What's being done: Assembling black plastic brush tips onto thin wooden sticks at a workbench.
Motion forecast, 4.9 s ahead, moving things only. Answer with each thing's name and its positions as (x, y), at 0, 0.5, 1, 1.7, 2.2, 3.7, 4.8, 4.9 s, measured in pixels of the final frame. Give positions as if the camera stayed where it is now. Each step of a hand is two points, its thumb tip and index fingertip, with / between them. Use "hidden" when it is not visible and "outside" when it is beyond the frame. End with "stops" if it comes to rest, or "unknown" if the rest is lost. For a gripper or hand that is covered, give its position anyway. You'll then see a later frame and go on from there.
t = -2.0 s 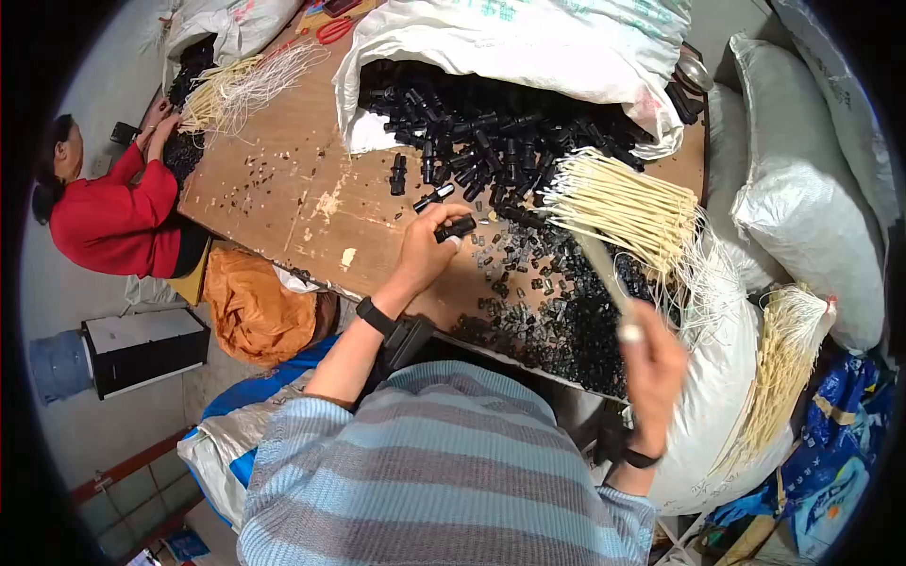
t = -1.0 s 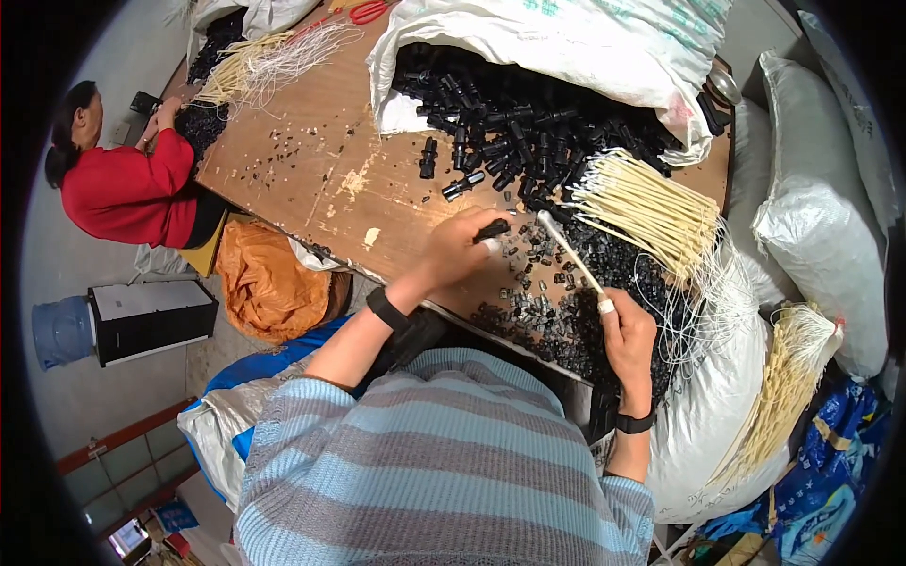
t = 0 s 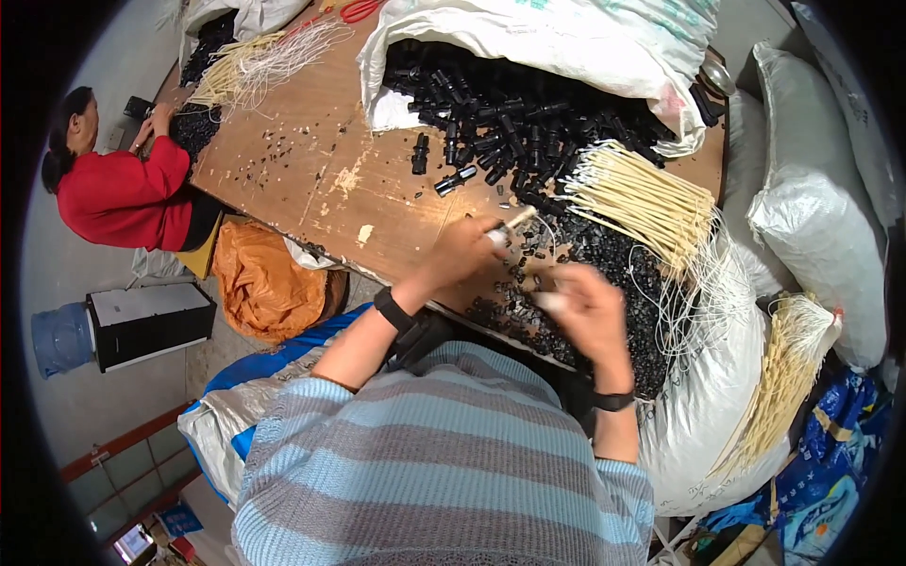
black plastic sleeve: (497, 233) (514, 255) (518, 267) (524, 283) (526, 250) (518, 258) (344, 185) (344, 185)
cream stick with string: (515, 222) (472, 254) (437, 266) (475, 283) (458, 260) (419, 253) (330, 222) (330, 222)
left hand: (498, 251)/(504, 243) (493, 260)/(519, 243) (500, 285)/(534, 257) (465, 220)/(482, 210) (528, 256)/(542, 232) (501, 255)/(512, 242) (506, 209)/(520, 189) (500, 209)/(518, 191)
right hand: (555, 293)/(561, 285) (552, 274)/(551, 264) (533, 283)/(531, 268) (545, 281)/(541, 275) (537, 260)/(533, 270) (528, 265)/(536, 255) (598, 265)/(597, 247) (586, 269)/(583, 251)

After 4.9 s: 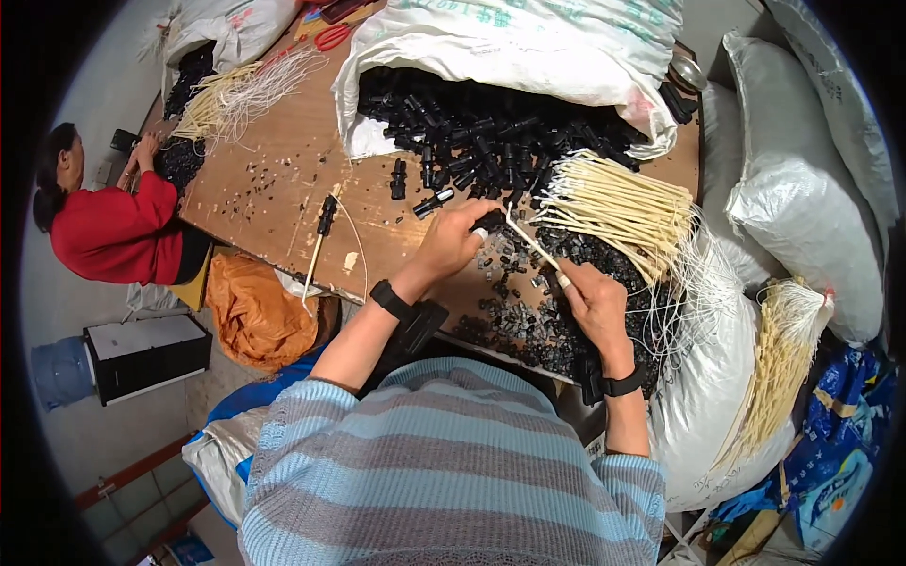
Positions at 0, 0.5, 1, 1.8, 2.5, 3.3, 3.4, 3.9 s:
black plastic sleeve: (488, 221) (492, 258) (491, 258) (491, 257) (497, 279) (508, 291) (510, 293) (514, 278)
cream stick with string: (538, 248) (524, 284) (478, 264) (453, 261) (422, 276) (457, 290) (462, 292) (489, 276)
left hand: (478, 228)/(495, 208) (488, 248)/(504, 248) (503, 276)/(529, 255) (475, 266)/(496, 244) (490, 291)/(514, 259) (485, 269)/(492, 257) (445, 243)/(456, 230) (497, 255)/(506, 242)
right hand: (567, 279)/(563, 261) (544, 295)/(552, 266) (561, 294)/(585, 233) (527, 274)/(527, 269) (514, 284)/(511, 272) (512, 288)/(507, 278) (528, 289)/(524, 281) (532, 277)/(526, 279)

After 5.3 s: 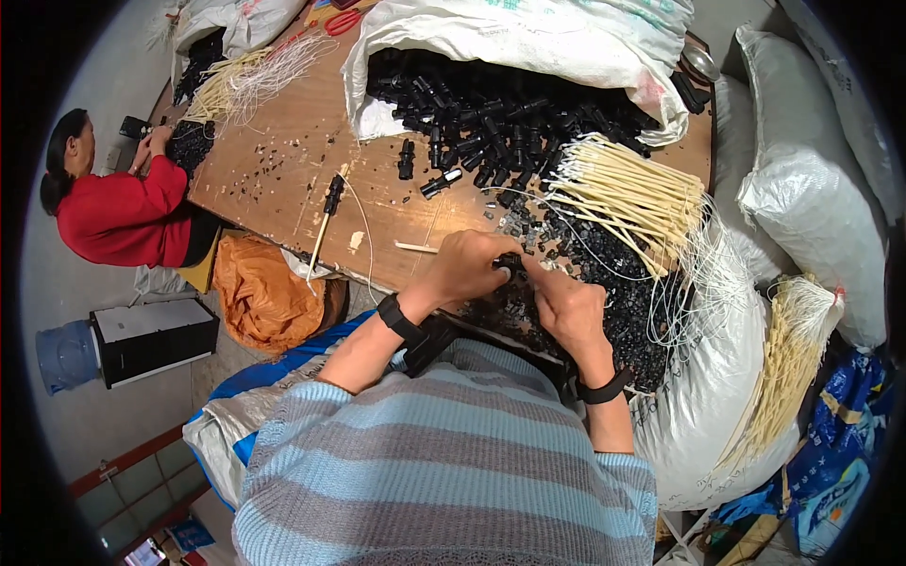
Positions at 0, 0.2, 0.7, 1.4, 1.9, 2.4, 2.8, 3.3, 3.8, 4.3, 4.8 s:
black plastic sleeve: (510, 263) (527, 262) (449, 231) (352, 198) stops
cream stick with string: (428, 249) (430, 242) (390, 240) (340, 238) stops
black plastic sleeve: hidden hidden hidden (456, 206) (472, 213) (472, 215) (472, 216) (504, 239) (517, 255) (523, 264) (529, 272)
cream stick with string: hidden hidden hidden (545, 234) (533, 244) (539, 267) (492, 202) (486, 241) (437, 254) (433, 246) (482, 267)
left hand: (503, 270)/(524, 251) (501, 275)/(521, 261) (378, 204)/(369, 179) (457, 211)/(461, 194) (472, 223)/(479, 205) (500, 260)/(531, 247) (472, 228)/(486, 210) (489, 245)/(512, 223) (498, 265)/(523, 244) (506, 255)/(518, 254) (484, 210)/(498, 198)
right hand: (542, 277)/(534, 257) (524, 276)/(532, 269) (499, 282)/(497, 265) (587, 271)/(589, 264) (569, 286)/(566, 281) (578, 273)/(584, 235) (586, 269)/(583, 257) (544, 258)/(544, 248) (537, 263)/(536, 255) (532, 267)/(529, 249) (545, 268)/(542, 265)

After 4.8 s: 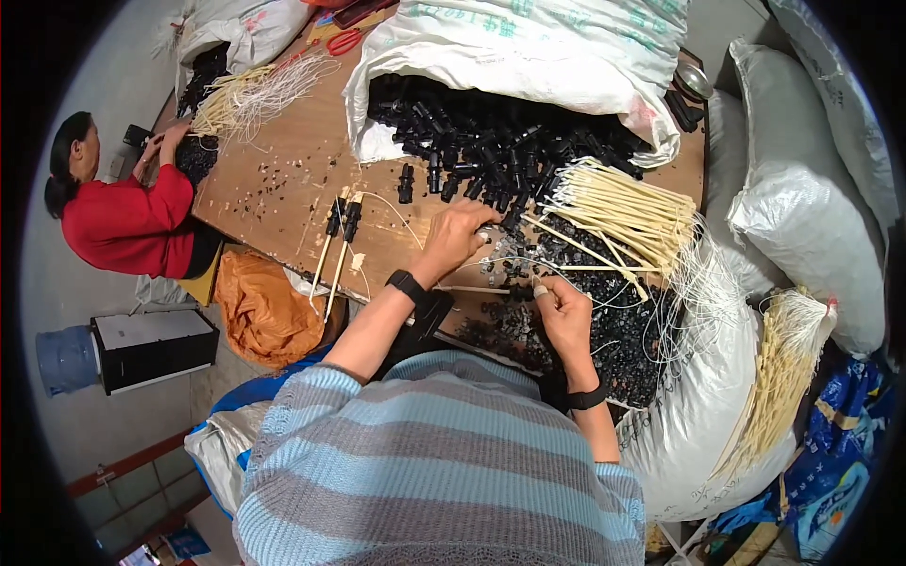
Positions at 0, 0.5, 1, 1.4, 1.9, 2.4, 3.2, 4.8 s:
black plastic sleeve: (522, 293) (525, 294) (528, 282) (526, 276) (522, 274) (537, 280) (351, 221) (351, 221)
cream stick with string: (477, 289) (479, 291) (472, 274) (466, 259) (458, 239) (447, 259) (340, 261) (340, 261)
cream stick with string: (585, 249) (585, 249) (585, 249) (585, 249) (585, 249) (585, 249) (560, 244) (463, 220)
left hand: (479, 232)/(492, 220) (466, 233)/(479, 223) (519, 269)/(535, 252) (514, 277)/(532, 259) (515, 265)/(533, 251) (517, 283)/(539, 273) (432, 217)/(446, 196) (466, 244)/(464, 238)
right hand: (539, 288)/(535, 285) (541, 279)/(540, 293) (540, 280)/(533, 285) (536, 278)/(538, 272) (535, 285)/(533, 282) (532, 286)/(539, 279) (589, 266)/(594, 260) (612, 275)/(610, 252)

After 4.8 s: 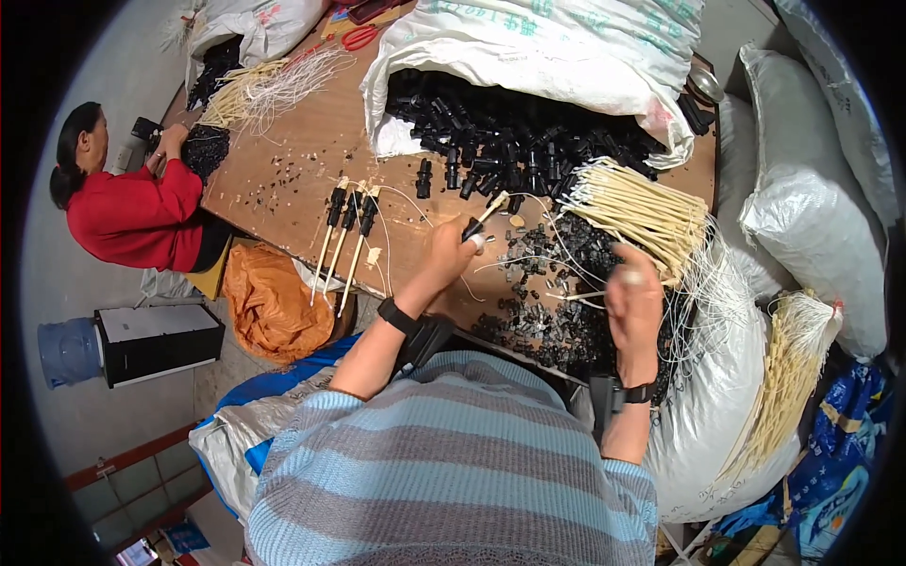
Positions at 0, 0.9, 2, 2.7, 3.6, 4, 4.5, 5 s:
black plastic sleeve: (471, 229) (516, 258) (523, 280) (535, 292) (545, 282) (530, 277) (392, 213) (381, 217)
cream stick with string: (484, 216) (538, 246) (445, 269) (492, 288) (458, 278) (443, 273) (402, 264) (364, 256)
left hand: (485, 240)/(482, 234) (518, 271)/(527, 255) (510, 280)/(526, 273) (487, 238)/(504, 221) (531, 278)/(550, 259) (521, 283)/(534, 270) (391, 218)/(388, 201) (461, 192)/(481, 181)
right hand: (631, 274)/(629, 252) (538, 291)/(541, 276) (534, 286)/(533, 276) (551, 286)/(548, 286) (572, 277)/(568, 272) (543, 289)/(549, 279) (527, 298)/(530, 286) (637, 293)/(634, 283)

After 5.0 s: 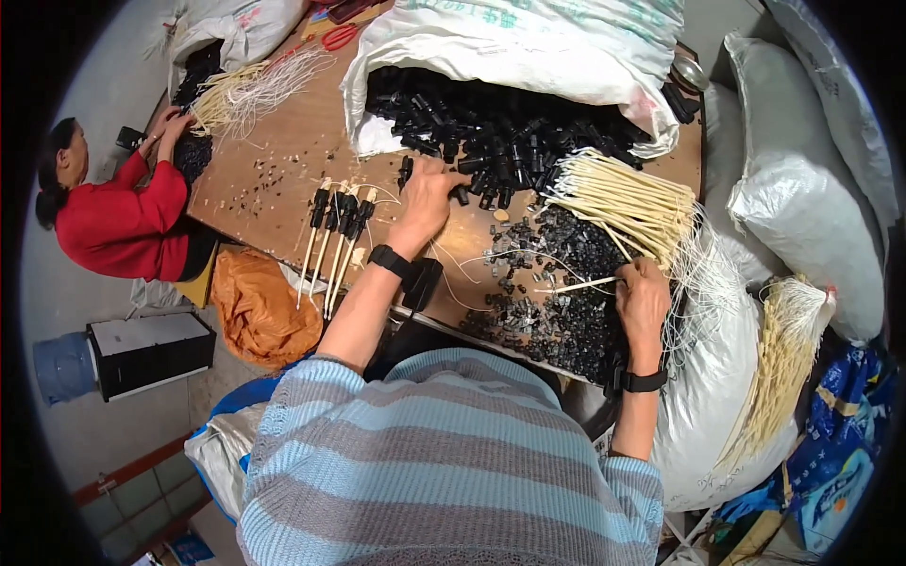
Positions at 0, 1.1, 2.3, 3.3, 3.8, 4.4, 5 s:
black plastic sleeve: (459, 192) (495, 252) (500, 255) (505, 266) (518, 284) (526, 267) (524, 269)
cream stick with string: (589, 283) (536, 278) (460, 260) (425, 260) (480, 276) (445, 249) (445, 254)
left hand: (441, 189)/(462, 177) (485, 240)/(503, 239) (486, 265)/(505, 247) (497, 274)/(519, 258) (485, 218)/(491, 204) (513, 258)/(523, 245) (515, 272)/(533, 253)
right hand: (625, 281)/(622, 271) (559, 291)/(567, 264) (533, 281)/(532, 271) (522, 284)/(521, 269) (537, 283)/(535, 275) (538, 266)/(539, 264) (553, 271)/(548, 261)

